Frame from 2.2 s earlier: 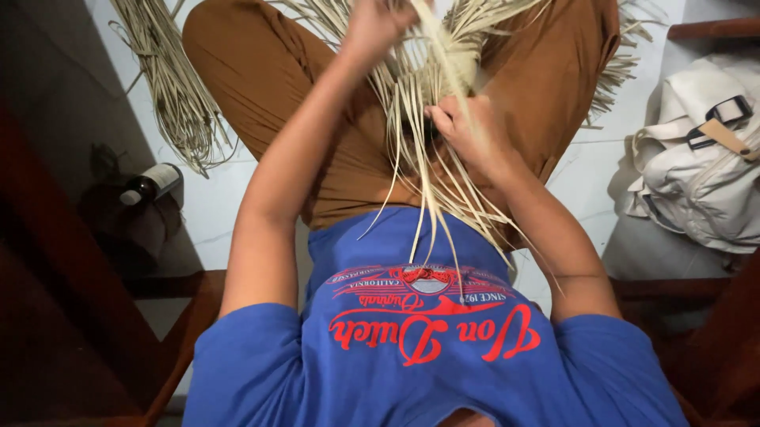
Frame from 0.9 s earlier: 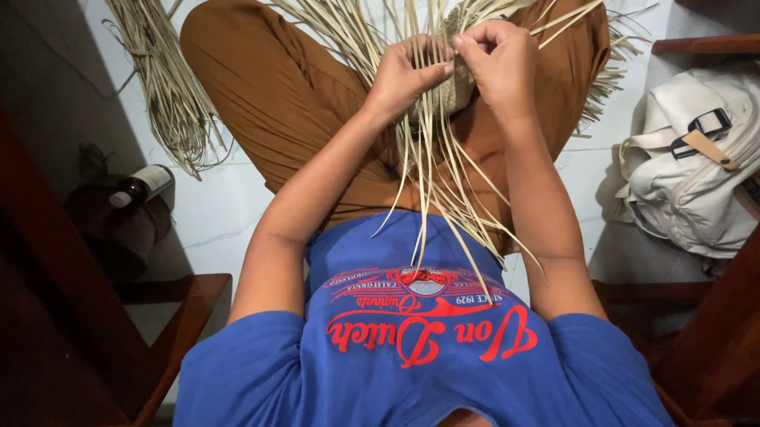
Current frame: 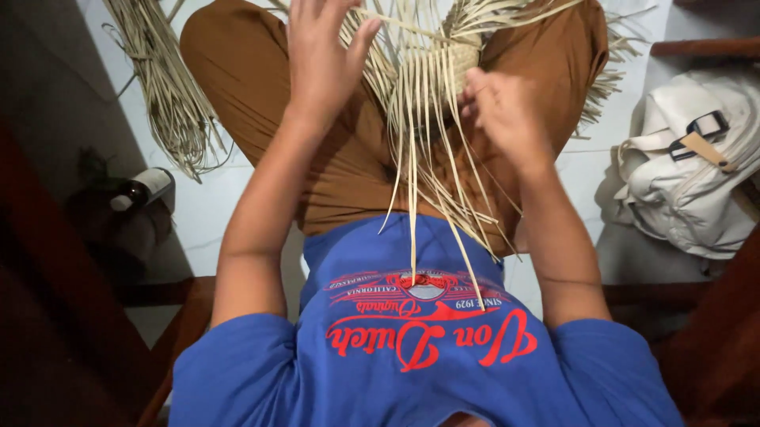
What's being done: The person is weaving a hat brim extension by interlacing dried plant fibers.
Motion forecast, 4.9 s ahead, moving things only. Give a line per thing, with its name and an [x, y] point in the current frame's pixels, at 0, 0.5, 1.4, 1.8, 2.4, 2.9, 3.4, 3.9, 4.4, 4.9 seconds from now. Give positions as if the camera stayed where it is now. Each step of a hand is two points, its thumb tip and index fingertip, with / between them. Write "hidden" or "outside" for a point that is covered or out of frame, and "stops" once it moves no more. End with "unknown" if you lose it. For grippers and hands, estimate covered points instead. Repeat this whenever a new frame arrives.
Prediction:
partly woven straw hat with loose fiber strands: [439, 69] [436, 79] [431, 86] [425, 83] [420, 81] [420, 84] [425, 84] stops
left hand: [377, 23]/[357, 7] [394, 99]/[393, 94] [396, 99]/[398, 94] [396, 90]/[397, 89] [396, 86]/[399, 81] [396, 80]/[398, 78] [402, 85]/[408, 84] [405, 79]/[412, 75] [405, 82]/[409, 84] [409, 81]/[414, 84]
right hand: [471, 76]/[463, 99] [433, 102]/[420, 109] [410, 102]/[401, 106] [464, 66]/[461, 62] [404, 78]/[418, 64] [407, 73]/[426, 71] [424, 33]/[425, 10] [411, 81]/[411, 84] [420, 28]/[427, 19] [415, 85]/[414, 83]

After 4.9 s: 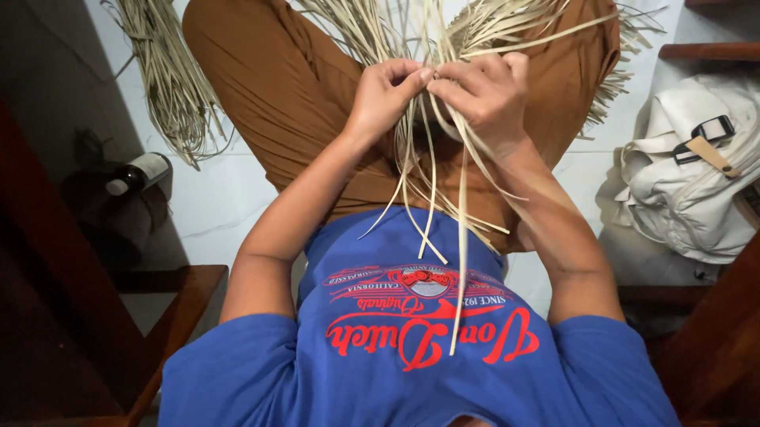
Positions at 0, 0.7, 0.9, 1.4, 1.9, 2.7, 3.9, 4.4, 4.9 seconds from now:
partly woven straw hat with loose fiber strands: [439, 85] [441, 85] [442, 85] [441, 86] [443, 84] [445, 82] [446, 82] [455, 83] [457, 82]
left hand: [425, 76]/[429, 80] [425, 77]/[425, 83] [429, 75]/[429, 87] [424, 80]/[428, 78] [433, 78]/[438, 82] [435, 78]/[437, 78] [448, 73]/[447, 73] [446, 77]/[449, 82] [461, 85]/[453, 79]
right hand: [433, 81]/[432, 79] [421, 73]/[437, 64] [437, 84]/[431, 85] [436, 44]/[444, 30] [440, 53]/[440, 60] [439, 54]/[441, 57] [438, 75]/[458, 66] [443, 37]/[462, 37] [458, 50]/[469, 52]

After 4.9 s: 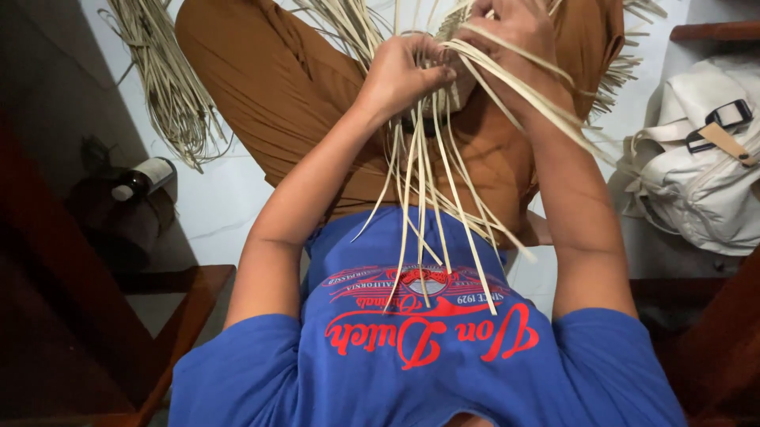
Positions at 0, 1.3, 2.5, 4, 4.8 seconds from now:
partly woven straw hat with loose fiber strands: [446, 74] [437, 67] [436, 59] [434, 54] [426, 61]
left hand: [452, 76]/[443, 70] [441, 79]/[438, 64] [429, 55]/[430, 43] [432, 52]/[426, 32] [409, 25]/[393, 8]
right hand: [445, 40]/[457, 42] [421, 25]/[429, 28] [472, 45]/[495, 67] [453, 40]/[436, 25] [322, 137]/[321, 127]

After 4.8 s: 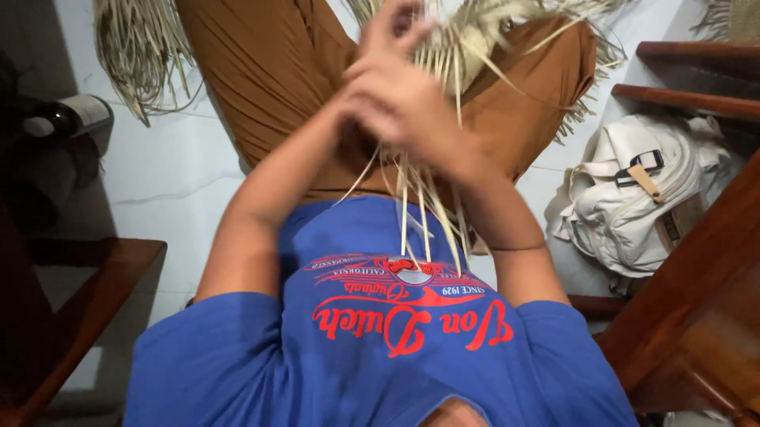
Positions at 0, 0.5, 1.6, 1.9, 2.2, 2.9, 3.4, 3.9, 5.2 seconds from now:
partly woven straw hat with loose fiber strands: [454, 62] [456, 52] [447, 58] [452, 57] [455, 57] [457, 61] [466, 56] [475, 56] [466, 61]
left hand: [430, 27]/[419, 6] [439, 21]/[450, 10] [449, 57]/[447, 24] [450, 49]/[450, 23] [459, 42]/[456, 40] [459, 42]/[453, 25] [399, 33]/[399, 35] [440, 42]/[430, 50] [433, 54]/[431, 65]
right hand: [350, 109]/[351, 98] [470, 78]/[455, 100] [464, 53]/[460, 43] [472, 46]/[464, 28] [476, 41]/[470, 18] [462, 51]/[471, 44] [476, 52]/[474, 25] [492, 72]/[450, 96] [477, 69]/[515, 10]

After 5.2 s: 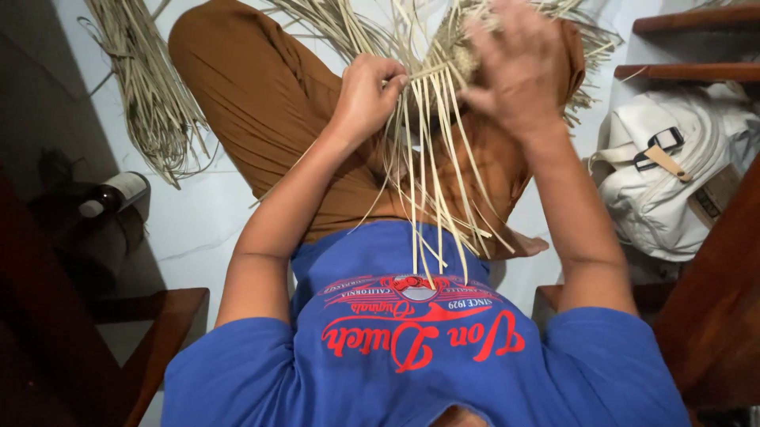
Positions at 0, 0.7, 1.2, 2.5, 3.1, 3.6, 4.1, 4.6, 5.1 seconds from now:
left hand: [404, 76]/[405, 86] [411, 81]/[414, 81] [413, 80]/[415, 76] [419, 78]/[426, 73] [415, 83]/[416, 73] [419, 86]/[426, 88] [416, 86]/[417, 78] stops
right hand: [446, 81]/[468, 20] [422, 72]/[434, 67] [424, 70]/[434, 62] [421, 70]/[426, 74] [422, 45]/[433, 13] [428, 69]/[428, 69] [435, 76]/[432, 67] [431, 80]/[427, 82] [417, 74]/[434, 69]

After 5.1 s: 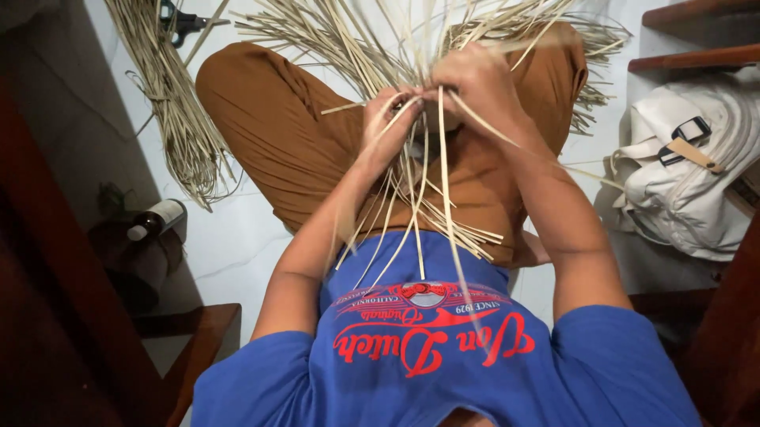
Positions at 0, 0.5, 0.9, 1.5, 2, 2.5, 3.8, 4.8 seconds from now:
partly woven straw hat with loose fiber strands: [432, 104] [436, 103] [438, 105] [438, 101] [444, 102] [443, 98] [443, 92] [441, 86]
left hand: [424, 102]/[425, 101] [426, 105]/[424, 103] [427, 103]/[430, 101] [430, 106]/[425, 95] [433, 103]/[434, 102] [430, 97]/[426, 97] [445, 85]/[439, 68] [386, 91]/[388, 83]
right hand: [419, 95]/[436, 88] [416, 75]/[429, 79] [427, 95]/[441, 97] [426, 84]/[430, 69] [438, 80]/[439, 88] [444, 119]/[443, 125] [455, 77]/[451, 58] [467, 96]/[472, 114]

